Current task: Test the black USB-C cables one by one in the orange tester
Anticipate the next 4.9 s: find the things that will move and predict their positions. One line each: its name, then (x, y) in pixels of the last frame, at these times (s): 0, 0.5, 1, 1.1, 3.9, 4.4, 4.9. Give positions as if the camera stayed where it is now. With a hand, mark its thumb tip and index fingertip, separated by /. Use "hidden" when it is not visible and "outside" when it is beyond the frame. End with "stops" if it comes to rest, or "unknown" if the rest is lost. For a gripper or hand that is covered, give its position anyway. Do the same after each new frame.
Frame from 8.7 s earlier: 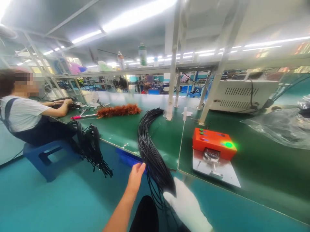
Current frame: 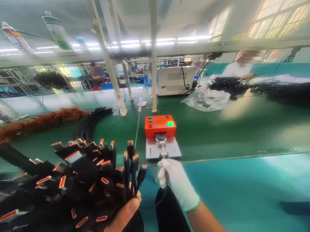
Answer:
bundle of black USB-C cables: hidden hidden (115, 169) (121, 168) hidden hidden (123, 168)
black USB-C cable: (165, 192) (164, 190) (173, 185) (176, 191) hidden hidden hidden
right hand: (163, 158)/(160, 165) (163, 156)/(160, 163) (171, 168)/(176, 176) (171, 169)/(168, 167) (165, 160)/(163, 167) (163, 158)/(161, 164) unknown

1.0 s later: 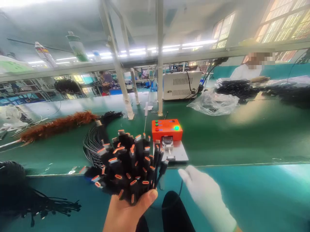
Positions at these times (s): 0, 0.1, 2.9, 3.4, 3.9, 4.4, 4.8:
bundle of black USB-C cables: (127, 168) (133, 167) hidden hidden (135, 168) (120, 178) (124, 177)
black USB-C cable: hidden hidden hidden hidden hidden (175, 193) (169, 188)
left hand: (153, 186)/(150, 182) (158, 186)/(156, 180) unknown
right hand: (179, 171)/(183, 179) (179, 171)/(175, 169) (172, 163)/(170, 170) (170, 161)/(168, 167) unknown

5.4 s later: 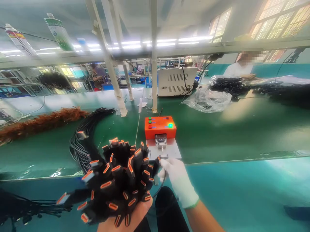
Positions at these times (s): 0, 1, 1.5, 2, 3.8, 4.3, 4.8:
bundle of black USB-C cables: (116, 179) (116, 174) (113, 178) (120, 170) (115, 177) (118, 175) (120, 172)
black USB-C cable: hidden (166, 192) (159, 188) (159, 186) hidden hidden hidden
right hand: (162, 159)/(164, 168) (168, 165)/(168, 176) (163, 161)/(163, 168) (164, 163)/(163, 171) (163, 166)/(162, 169) (163, 163)/(162, 170) (163, 162)/(163, 170)

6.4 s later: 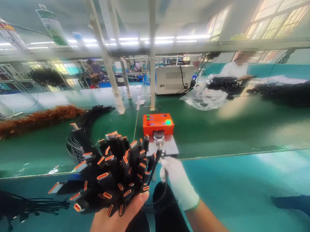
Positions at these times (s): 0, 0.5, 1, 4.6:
bundle of black USB-C cables: (111, 174) (115, 170) (119, 167) (114, 172)
right hand: (161, 158)/(162, 168) (161, 155)/(162, 165) (161, 162)/(164, 176) (165, 184)/(172, 188)

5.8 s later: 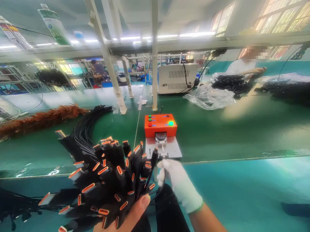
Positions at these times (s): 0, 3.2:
right hand: (164, 160)/(159, 166) (163, 164)/(164, 173)

